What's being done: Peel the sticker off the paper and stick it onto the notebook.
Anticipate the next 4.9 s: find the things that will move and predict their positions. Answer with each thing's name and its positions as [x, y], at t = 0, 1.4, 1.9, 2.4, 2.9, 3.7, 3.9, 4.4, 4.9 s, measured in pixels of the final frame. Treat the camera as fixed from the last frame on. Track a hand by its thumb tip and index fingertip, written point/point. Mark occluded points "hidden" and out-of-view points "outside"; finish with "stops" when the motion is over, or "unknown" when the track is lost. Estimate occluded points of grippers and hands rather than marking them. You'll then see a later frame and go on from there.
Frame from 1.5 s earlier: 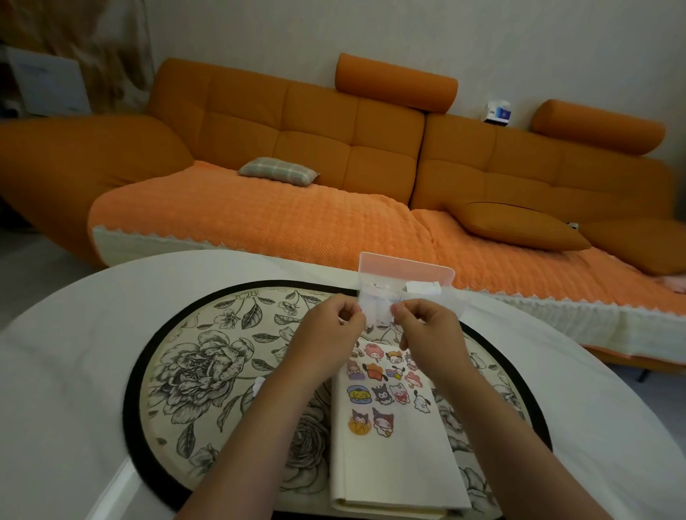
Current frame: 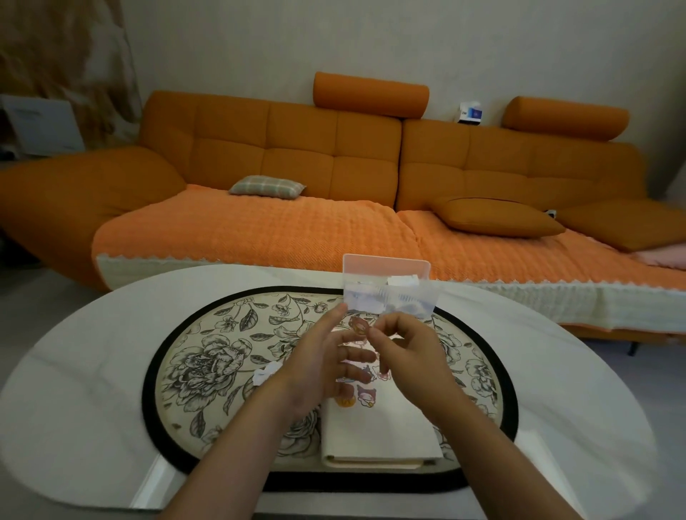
pink and yellow cartoon sticker: [359, 324] [395, 345] [388, 391] stops
left hand: [354, 308]/[377, 345] [374, 351]/[384, 354] [369, 371]/[372, 352] [390, 383]/[373, 352] [392, 389]/[393, 380] [396, 428]/[396, 389] [398, 425]/[389, 379] [397, 426]/[401, 393] [326, 364]/[331, 342]
right hand: [370, 328]/[372, 337] [405, 339]/[407, 355] [389, 382]/[403, 397] [388, 386]/[405, 396] [398, 395]/[391, 387] [406, 414]/[386, 375] [411, 418]/[392, 381] [404, 414]/[390, 383] [362, 364]/[352, 348]

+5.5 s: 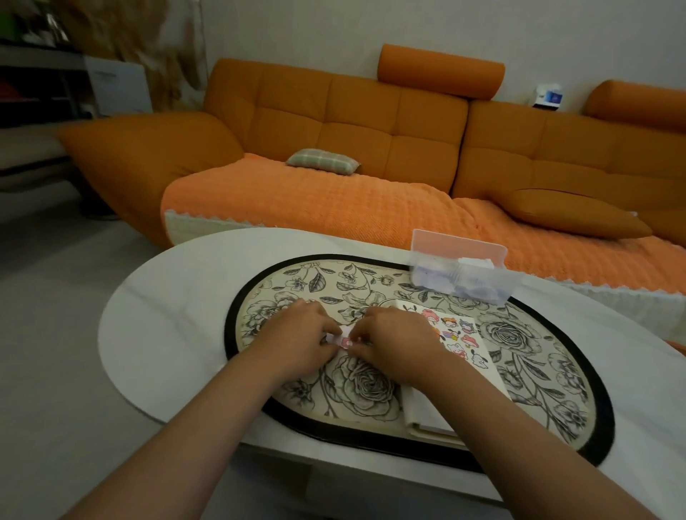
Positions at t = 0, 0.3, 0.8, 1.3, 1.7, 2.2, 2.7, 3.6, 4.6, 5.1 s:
pink cartoon sticker: [345, 342] [352, 334] [365, 320] [401, 315] [439, 307] [483, 319] [496, 327] [492, 324] stops
left hand: [341, 338]/[345, 327] [341, 336]/[341, 327] [357, 314]/[359, 324] [394, 305]/[400, 298] [435, 304]/[438, 304] [475, 313]/[481, 319] [485, 311]/[492, 329] [481, 312]/[485, 318] [478, 316]/[481, 325] [482, 316]/[489, 326]
right hand: [341, 339]/[349, 334] [353, 328]/[355, 335] [374, 322]/[366, 320] [398, 311]/[396, 310] [441, 309]/[437, 308] [486, 310]/[481, 321] [488, 320]/[494, 327] [493, 320]/[490, 323] [490, 314]/[485, 328] [487, 314]/[482, 324]

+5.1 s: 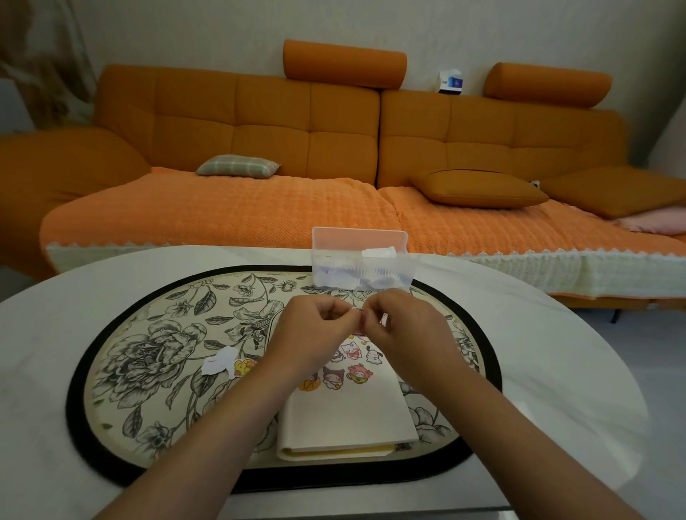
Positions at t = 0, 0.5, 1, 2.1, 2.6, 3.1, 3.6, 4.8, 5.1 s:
pink cartoon sticker: [361, 318] [363, 310] [358, 311] [357, 299] [306, 288] [298, 289] [318, 301] [364, 309] [383, 320]
white sticker backing paper: hidden hidden hidden hidden [343, 271] [329, 264] hidden hidden hidden
left hand: [358, 313]/[364, 322] [359, 305]/[353, 307] [353, 306]/[357, 316] [349, 297]/[357, 303] [298, 285]/[299, 301] [286, 288]/[291, 309] [306, 306]/[311, 325] [361, 310]/[356, 326] [366, 321]/[371, 321]
right hand: [363, 309]/[362, 321] [367, 300]/[357, 314] [361, 304]/[355, 313] [360, 297]/[355, 303] [352, 258]/[347, 263] [327, 242]/[327, 233] [320, 315]/[321, 304] [369, 302]/[369, 314] [391, 314]/[389, 327]

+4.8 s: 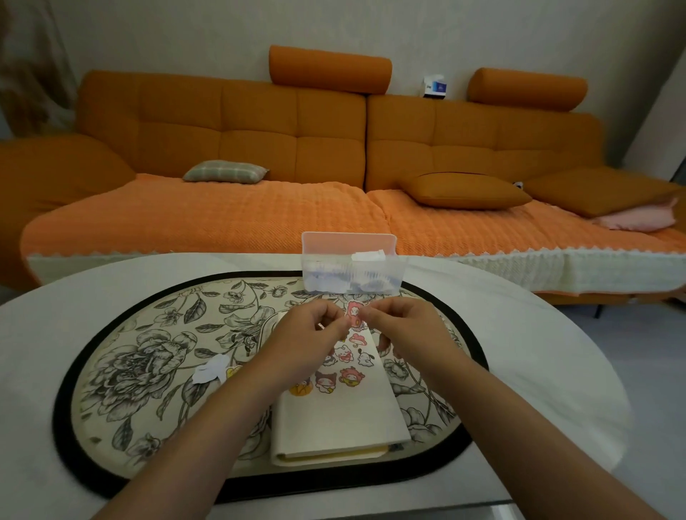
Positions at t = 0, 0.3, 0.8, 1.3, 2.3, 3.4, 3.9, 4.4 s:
pink cartoon sticker: [355, 313] [373, 323] [376, 380] stops
left hand: [351, 314]/[347, 330] [357, 325]/[361, 324] [357, 356]/[364, 339] [379, 371]/[364, 343] [375, 416]/[382, 397] [376, 395]/[376, 374] [281, 347]/[288, 323] [215, 376]/[225, 354]
right hand: [359, 306]/[360, 318] [381, 317]/[380, 330] [371, 371]/[387, 384] [367, 372]/[387, 389] [391, 399]/[367, 360] [392, 402]/[375, 375] [315, 346]/[303, 331] [215, 377]/[233, 372]

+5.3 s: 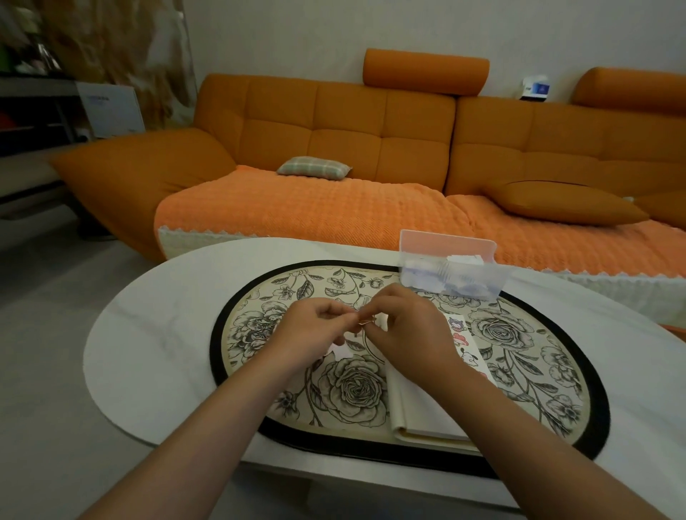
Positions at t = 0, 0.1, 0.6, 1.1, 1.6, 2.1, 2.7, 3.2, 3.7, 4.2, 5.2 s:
yellow cartoon sticker: [361, 322] [365, 320] [385, 314] [399, 311] [399, 315] [395, 312] [385, 308] [381, 310] [381, 316] [381, 320] [392, 309]
left hand: [356, 308]/[360, 313] [357, 310]/[363, 309] [377, 302]/[380, 297] [396, 309]/[400, 306] [397, 311]/[400, 311] [393, 312]/[391, 318] [382, 304]/[385, 316] [384, 307]/[381, 320] [377, 311]/[376, 324] [379, 318]/[373, 330] [391, 303]/[385, 304]
right hand: [362, 322]/[355, 319] [368, 323]/[356, 315] [391, 312]/[392, 309] [402, 311]/[401, 306] [403, 312]/[399, 317] [396, 315]/[394, 318] [391, 301]/[387, 317] [386, 304]/[382, 320] [385, 309]/[379, 324] [385, 320]/[384, 334] [396, 300]/[389, 315]

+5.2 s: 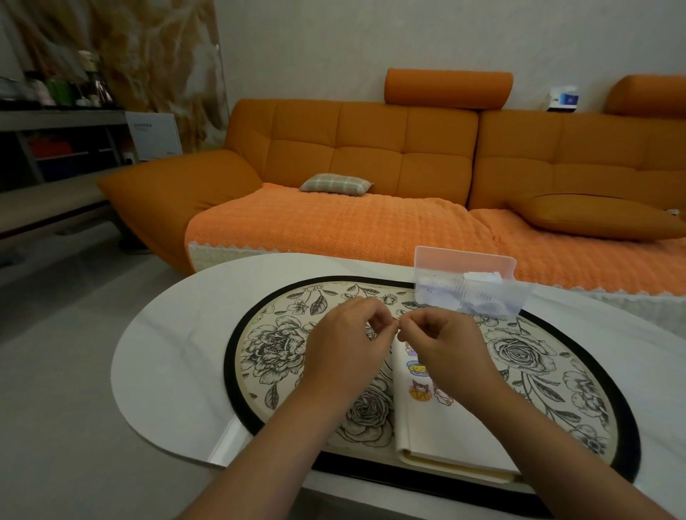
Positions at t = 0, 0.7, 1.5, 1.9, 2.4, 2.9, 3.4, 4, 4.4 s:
yellow cartoon sticker: [398, 327] [411, 324] [440, 307] [423, 298] [405, 298] [410, 306] [410, 293] [412, 313] [418, 332]
white sticker backing paper: hidden hidden hidden [442, 297] [440, 284] hidden hidden hidden hidden
left hand: [397, 321]/[391, 322] [410, 322]/[410, 331] [437, 304]/[443, 316] [417, 292]/[418, 302] [398, 292]/[398, 305] [400, 301]/[403, 315] [394, 282]/[416, 313] [405, 311]/[404, 325] [416, 328]/[407, 338]
right hand: [403, 318]/[396, 333] [417, 320]/[409, 334] [446, 304]/[437, 309] [454, 290]/[448, 303] [442, 261]/[447, 252] [408, 309]/[410, 303] [414, 291]/[414, 296] [415, 310]/[423, 311] [420, 328]/[422, 332]

